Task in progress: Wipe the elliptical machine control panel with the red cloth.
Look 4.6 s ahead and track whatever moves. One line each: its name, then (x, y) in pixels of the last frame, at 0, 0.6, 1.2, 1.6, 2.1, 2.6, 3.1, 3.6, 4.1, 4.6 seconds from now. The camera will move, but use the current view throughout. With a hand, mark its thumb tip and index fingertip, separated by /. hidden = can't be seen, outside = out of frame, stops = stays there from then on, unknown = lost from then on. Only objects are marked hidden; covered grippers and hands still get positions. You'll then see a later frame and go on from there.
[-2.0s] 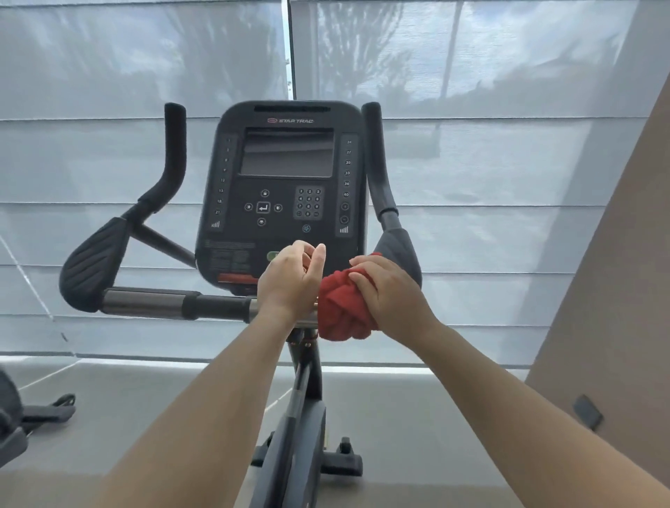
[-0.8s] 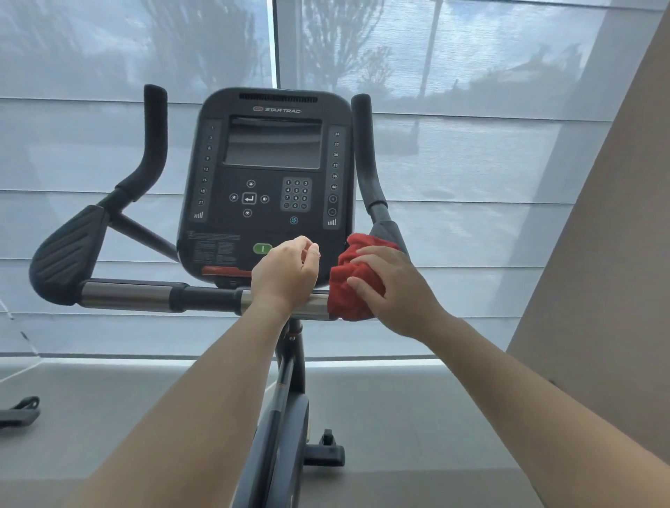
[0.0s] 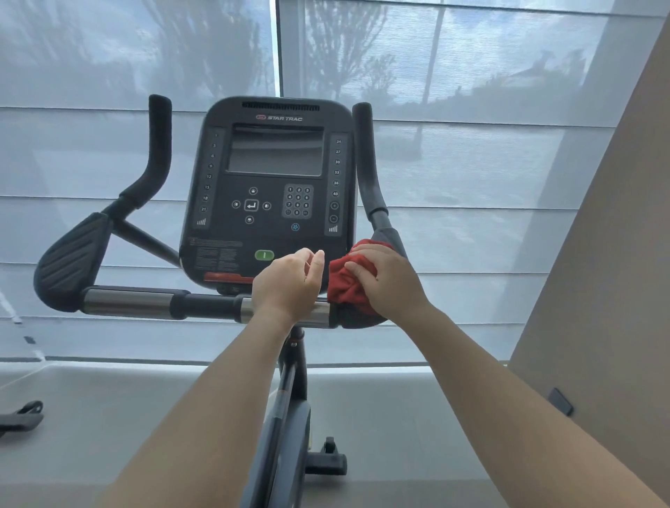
red cloth: (354, 277) (387, 246) (367, 246) (363, 248) (353, 258) (356, 261) (358, 263) (368, 266) (380, 286) (381, 276)
left hand: (317, 250)/(314, 271) (318, 252)/(316, 270) (318, 254)/(317, 273) (309, 247)/(310, 267) (303, 247)/(311, 265) (307, 258)/(311, 276) (303, 255)/(310, 275) (299, 265)/(311, 279) (304, 264)/(316, 273) (315, 258)/(319, 260)
right hand: (349, 260)/(346, 258) (390, 236)/(390, 226) (358, 246)/(361, 239) (353, 248)/(354, 251) (349, 245)/(350, 253) (354, 252)/(352, 253) (356, 257)/(354, 258) (364, 268)/(359, 264) (373, 303)/(366, 278) (377, 270)/(374, 264)

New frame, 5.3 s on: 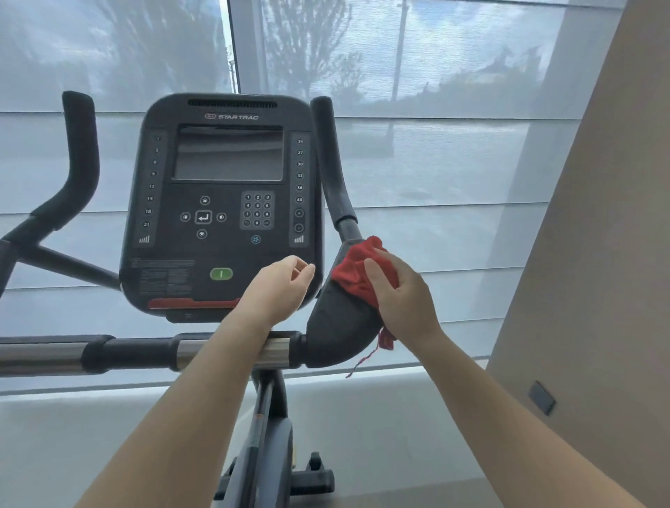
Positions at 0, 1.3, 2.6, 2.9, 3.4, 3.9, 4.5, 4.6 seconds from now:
red cloth: (365, 275) (351, 208) (337, 206) (333, 207) (336, 211) (346, 196) (344, 213) (341, 206)
left hand: (310, 266)/(310, 276) (297, 198)/(300, 206) (296, 231)/(291, 204) stops
right hand: (370, 259)/(366, 248) (354, 185)/(348, 177) (329, 190)/(332, 188) (335, 209)/(324, 194) (329, 213)/(330, 191) (343, 189)/(334, 182) (341, 202)/(335, 199) (336, 200)/(333, 188)

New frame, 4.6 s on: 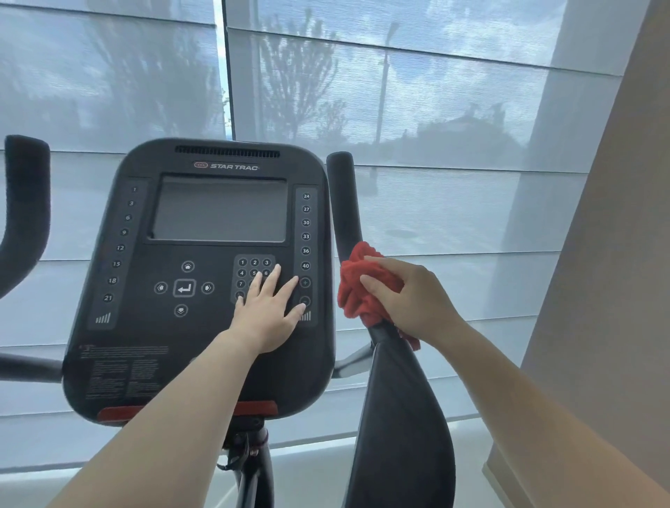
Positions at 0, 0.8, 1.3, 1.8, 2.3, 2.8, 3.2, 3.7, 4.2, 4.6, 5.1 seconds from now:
red cloth: (367, 287) (337, 188) (353, 245) (348, 252) (355, 271) (330, 160) (319, 176) (328, 186) (332, 203) (335, 210) (350, 266)
left hand: (300, 302)/(295, 274) (298, 299)/(291, 270) (299, 302)/(292, 270) (300, 303)/(293, 271) (298, 303)/(290, 271) (297, 303)/(289, 272) (296, 302)/(288, 269) (294, 302)/(283, 267) stops
right hand: (362, 279)/(356, 262) (334, 187)/(349, 145) (353, 243)/(353, 207) (348, 253)/(346, 217) (351, 266)/(343, 256) (330, 157)/(327, 136) (314, 180)/(317, 167) (317, 201)/(322, 189) (324, 230)/(327, 223) (334, 248)/(325, 232) (346, 270)/(327, 249)

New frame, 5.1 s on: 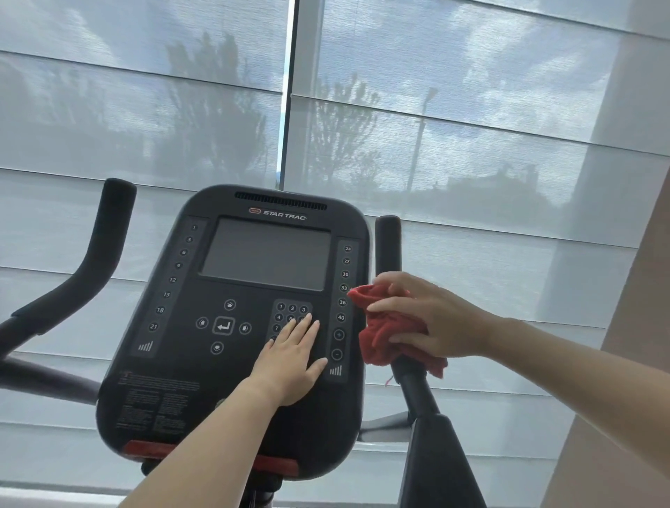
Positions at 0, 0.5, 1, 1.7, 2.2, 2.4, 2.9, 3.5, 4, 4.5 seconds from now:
red cloth: (392, 329) (380, 323) (366, 280) (369, 306) (368, 303) (359, 262) (363, 308) (385, 376) (450, 313) (411, 252)
left hand: (324, 355)/(316, 316) (323, 355)/(315, 318) (322, 357)/(314, 318) (321, 358)/(313, 319) (320, 360)/(313, 320) (321, 358)/(313, 319) (318, 358)/(311, 319) (318, 357)/(310, 319) (331, 338)/(326, 301) (382, 225)/(377, 196)
right hand: (387, 333)/(370, 309) (380, 320)/(367, 315) (356, 296)/(362, 274) (366, 320)/(359, 306) (356, 313)/(362, 292) (355, 266)/(363, 252) (351, 311)/(362, 297) (366, 362)/(384, 365) (459, 271)/(448, 300) (422, 208)/(401, 233)

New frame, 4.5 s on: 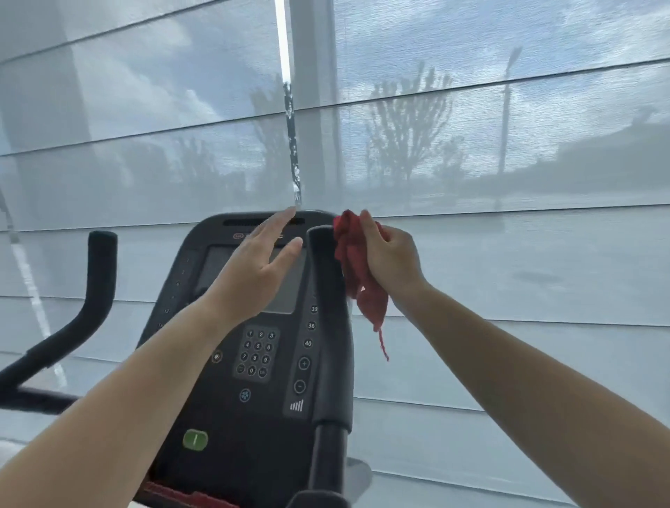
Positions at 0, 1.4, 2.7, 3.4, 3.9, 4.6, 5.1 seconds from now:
red cloth: (359, 264) (340, 329) (360, 405) (325, 472) outside outside hidden
left hand: (297, 241)/(298, 206) (319, 246)/(323, 220) (290, 388)/(295, 350) (290, 425)/(297, 377) (297, 419)/(299, 378) (279, 493)/(305, 419) unknown
right hand: (363, 209)/(346, 242) (335, 340)/(333, 297) (343, 375)/(336, 374) (311, 451)/(305, 430) outside/(279, 478) outside unknown

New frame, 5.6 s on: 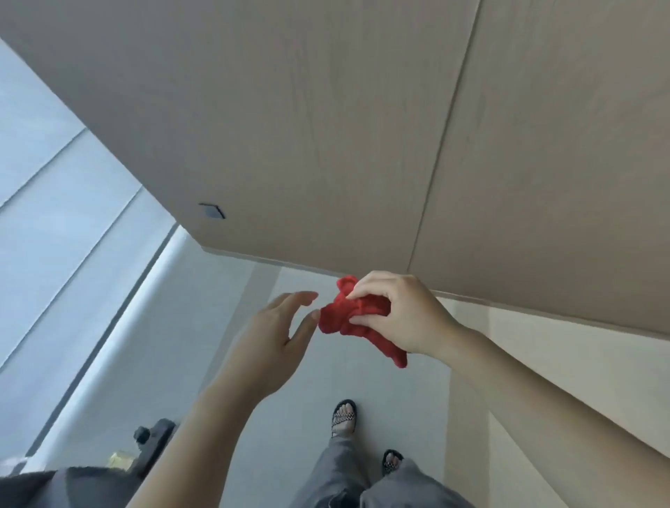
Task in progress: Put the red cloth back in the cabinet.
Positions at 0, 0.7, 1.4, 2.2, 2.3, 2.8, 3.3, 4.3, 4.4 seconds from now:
red cloth: (359, 317) outside outside hidden hidden hidden hidden hidden hidden
left hand: (316, 309)/(321, 290) outside outside unknown
right hand: (350, 319)/(345, 303) outside outside unknown

